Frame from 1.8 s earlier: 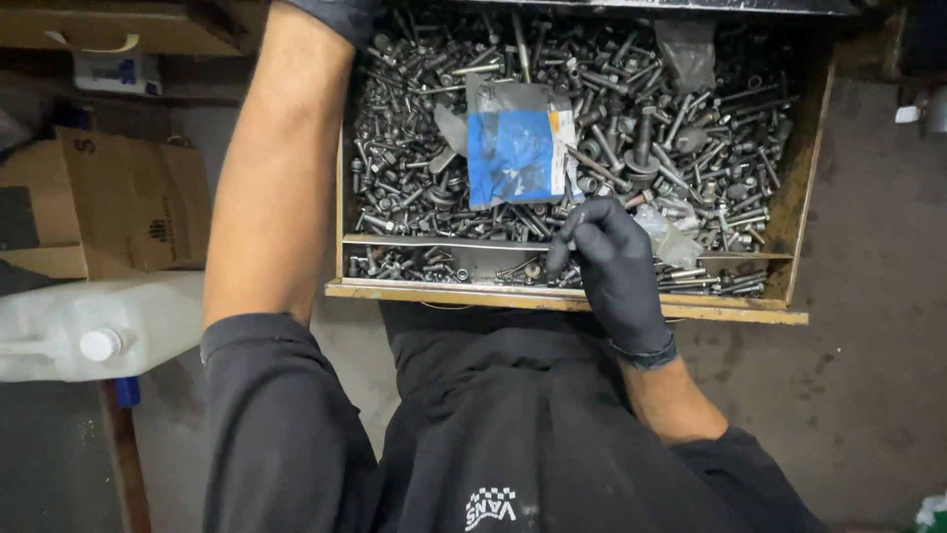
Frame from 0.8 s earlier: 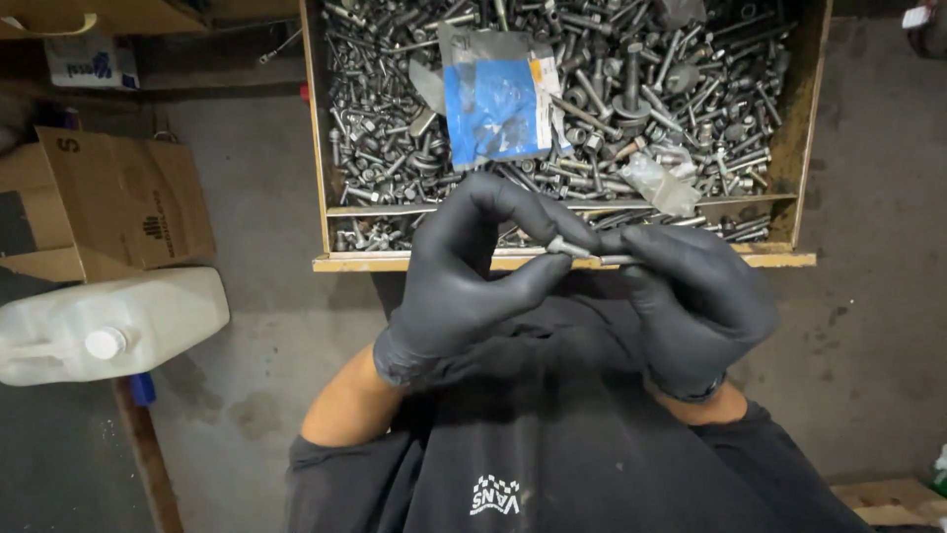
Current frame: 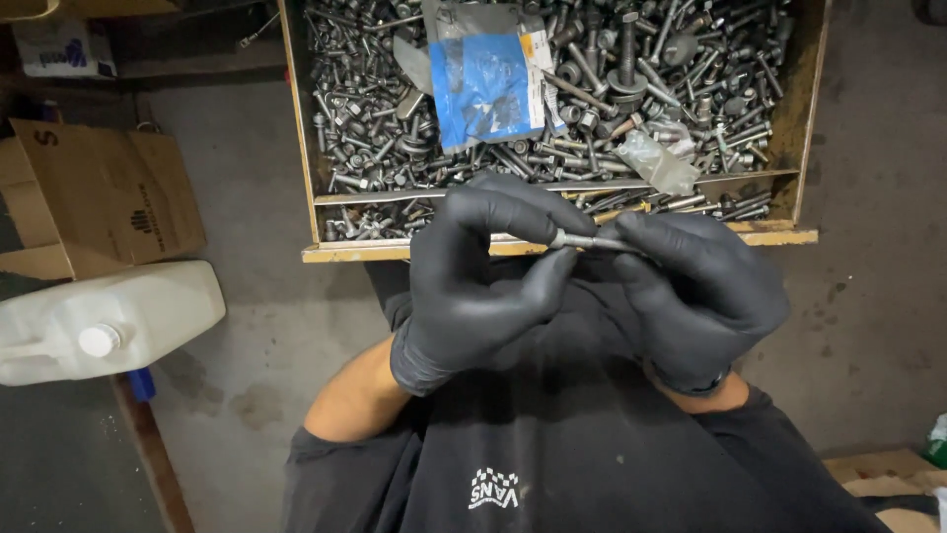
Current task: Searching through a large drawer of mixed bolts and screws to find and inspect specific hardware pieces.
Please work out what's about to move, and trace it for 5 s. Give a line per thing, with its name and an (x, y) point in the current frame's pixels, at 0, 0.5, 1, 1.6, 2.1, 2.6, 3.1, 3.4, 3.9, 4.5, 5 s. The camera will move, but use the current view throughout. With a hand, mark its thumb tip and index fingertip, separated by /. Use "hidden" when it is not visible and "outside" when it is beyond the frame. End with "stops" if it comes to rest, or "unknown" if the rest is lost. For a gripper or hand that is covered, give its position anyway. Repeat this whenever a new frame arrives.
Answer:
slim steel bolt: (611, 244) (604, 235) (582, 155) hidden hidden hidden hidden hidden hidden hidden hidden
silver hex bolt: (573, 240) (563, 221) hidden hidden hidden hidden hidden hidden hidden hidden hidden
short silver bolt: hidden hidden hidden hidden hidden hidden hidden (502, 221) (555, 259) (583, 259) (578, 246)
left hand: (574, 244)/(539, 233) (560, 226)/(529, 218) outside (371, 215)/(378, 207) (385, 229)/(396, 226) (432, 207)/(426, 225) (464, 217)/(443, 212) (495, 236)/(479, 219) (540, 252)/(533, 234) (574, 266)/(552, 239) (548, 257)/(558, 230)
right hand: (622, 246)/(639, 221) (610, 235)/(628, 213) (586, 164)/(595, 142) (478, 217)/(467, 204) (504, 220)/(479, 205) (508, 218)/(485, 207) (494, 221)/(479, 204) (507, 234)/(503, 208) (563, 263)/(571, 243) (592, 266)/(593, 252) (581, 255)/(581, 234)

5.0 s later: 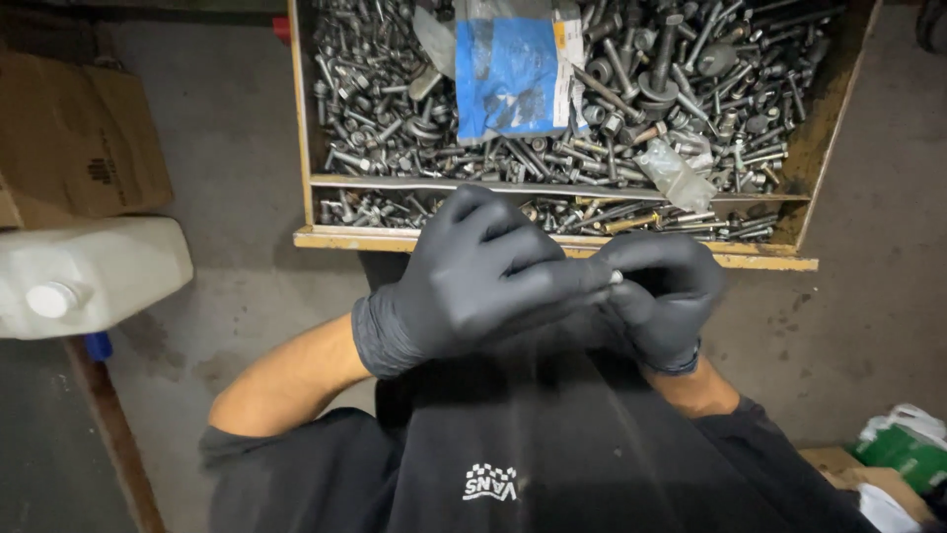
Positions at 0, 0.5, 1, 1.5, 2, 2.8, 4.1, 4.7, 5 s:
left hand: (590, 290)/(605, 264) (457, 27)/(448, 2) (458, 284)/(452, 236) (447, 287)/(437, 228) (445, 283)/(429, 237) (439, 277)/(424, 239) (493, 277)/(487, 232) (491, 275)/(477, 233) (469, 268)/(461, 230)
right hand: (615, 284)/(612, 258) (594, 209)/(593, 150) (566, 209)/(540, 176) (496, 237)/(475, 216) (477, 268)/(470, 211) (455, 280)/(441, 215) (569, 248)/(566, 204) (574, 240)/(573, 202) (581, 237)/(574, 203)

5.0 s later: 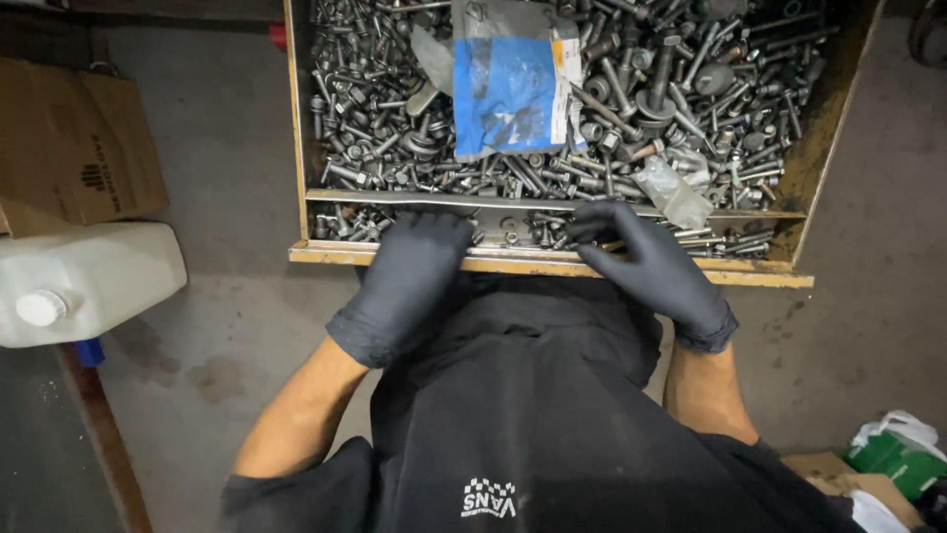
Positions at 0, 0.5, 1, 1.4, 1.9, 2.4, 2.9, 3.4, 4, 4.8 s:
small steel screw: hidden hidden hidden hidden hidden hidden (533, 244) (550, 212) hidden hidden
left hand: (465, 276)/(457, 239) (479, 295)/(484, 231) (451, 280)/(448, 213) (462, 239)/(462, 235) (479, 220)/(459, 228) (490, 224)/(480, 212) (539, 247)/(532, 205) (516, 178)/(524, 191) (483, 189)/(493, 197) (519, 229)/(507, 235)
right hand: (578, 250)/(571, 215) (587, 224)/(569, 205) (525, 223)/(522, 220) (516, 222)/(512, 216) (526, 184)/(510, 175) (538, 164)/(522, 154) (564, 197)/(554, 181) (573, 220)/(565, 202) (635, 173)/(624, 164) (578, 252)/(580, 242)

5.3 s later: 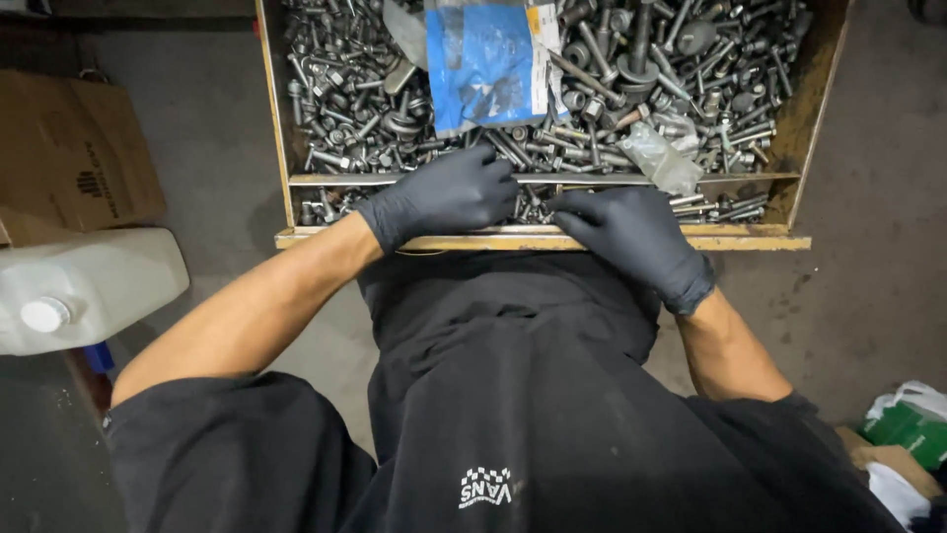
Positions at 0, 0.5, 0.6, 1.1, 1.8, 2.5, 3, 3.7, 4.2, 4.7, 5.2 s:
small shiny bolt: hidden hidden (538, 220) (565, 259) hidden hidden hidden hidden hidden hidden hidden
left hand: (517, 204)/(500, 207) (524, 217)/(521, 199) (531, 229)/(530, 210) (557, 269)/(560, 243) (460, 41)/outside (527, 187)/(511, 202) (544, 195)/(540, 197) (579, 207)/(578, 188) (558, 213)/(562, 198) outside (517, 190)/(514, 203)
right hand: (562, 218)/(557, 208) (543, 226)/(541, 199) (540, 233)/(540, 205) (568, 255)/(571, 242) (569, 218)/(543, 204) (651, 149)/(636, 131) (619, 173)/(607, 158) (566, 213)/(563, 182) (554, 226)/(559, 198) (583, 185)/(569, 149) (649, 153)/(638, 125)

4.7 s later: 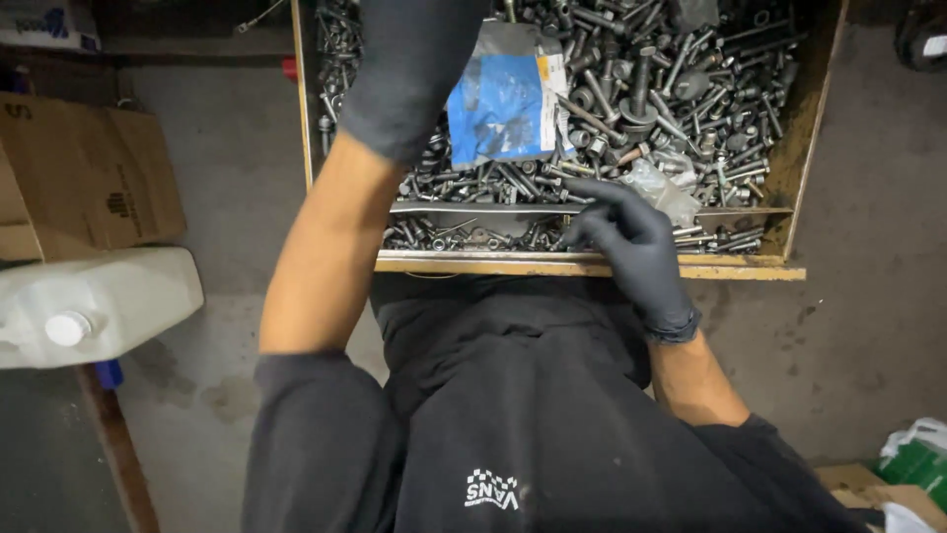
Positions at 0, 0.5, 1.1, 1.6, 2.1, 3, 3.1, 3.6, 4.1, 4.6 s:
tarnished bolt with washer: hidden hidden hidden (548, 227) (607, 308) (617, 256) (629, 183) hidden hidden hidden
left hand: (515, 16)/outside (523, 219)/(520, 231) (513, 225)/(507, 235) (548, 234)/(536, 225) (622, 330)/(616, 300) (622, 263)/(613, 243) (610, 227)/(607, 187) (614, 226)/(628, 167) (510, 234)/(517, 234) (539, 225)/(532, 231)
right hand: (584, 216)/(571, 183) (645, 187)/(634, 162) (625, 183)/(606, 168) (568, 231)/(563, 193) (602, 330)/(619, 296) (612, 272)/(642, 247) (628, 195)/(658, 180) outside (665, 174)/(670, 156) (651, 183)/(649, 167)

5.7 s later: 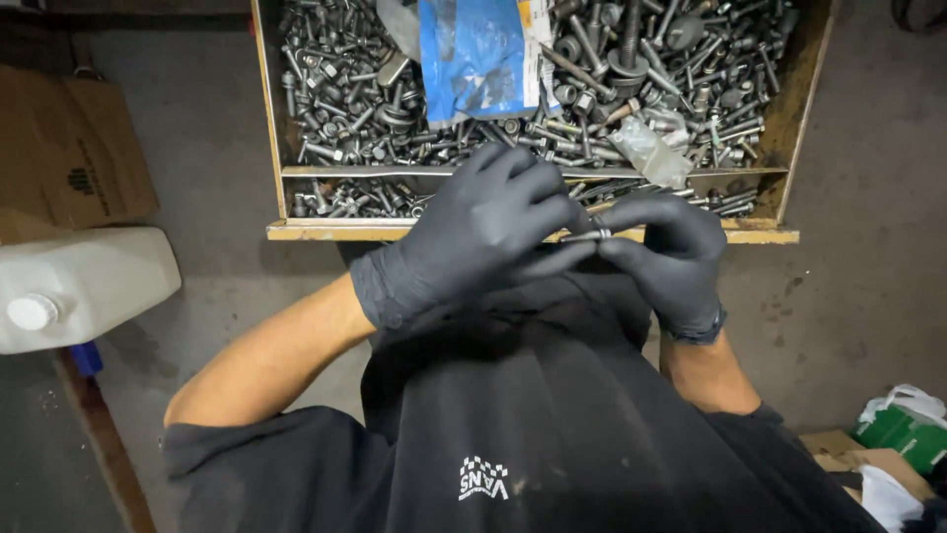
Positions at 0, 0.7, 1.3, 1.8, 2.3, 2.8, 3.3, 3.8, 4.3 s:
pointed silver bolt with washer: (589, 235) (603, 276) (593, 272) hidden hidden hidden hidden hidden hidden
dark socket-head bolt: hidden hidden hidden hidden hidden hidden (580, 242) (604, 278) (623, 280)
left hand: (597, 244)/(563, 220) (591, 281)/(590, 252) (580, 280)/(573, 252) (448, 221)/(447, 210) (512, 191)/(516, 203) (524, 197)/(514, 192) (570, 255)/(568, 229) (601, 297)/(598, 264) (621, 287)/(616, 253)
right hand: (592, 241)/(609, 215) (614, 287)/(624, 260) (595, 280)/(607, 248) (618, 204)/(625, 175) (597, 168)/(598, 139) (590, 181)/(587, 156) (585, 242)/(587, 217) (600, 274)/(613, 256) (616, 277)/(622, 261)

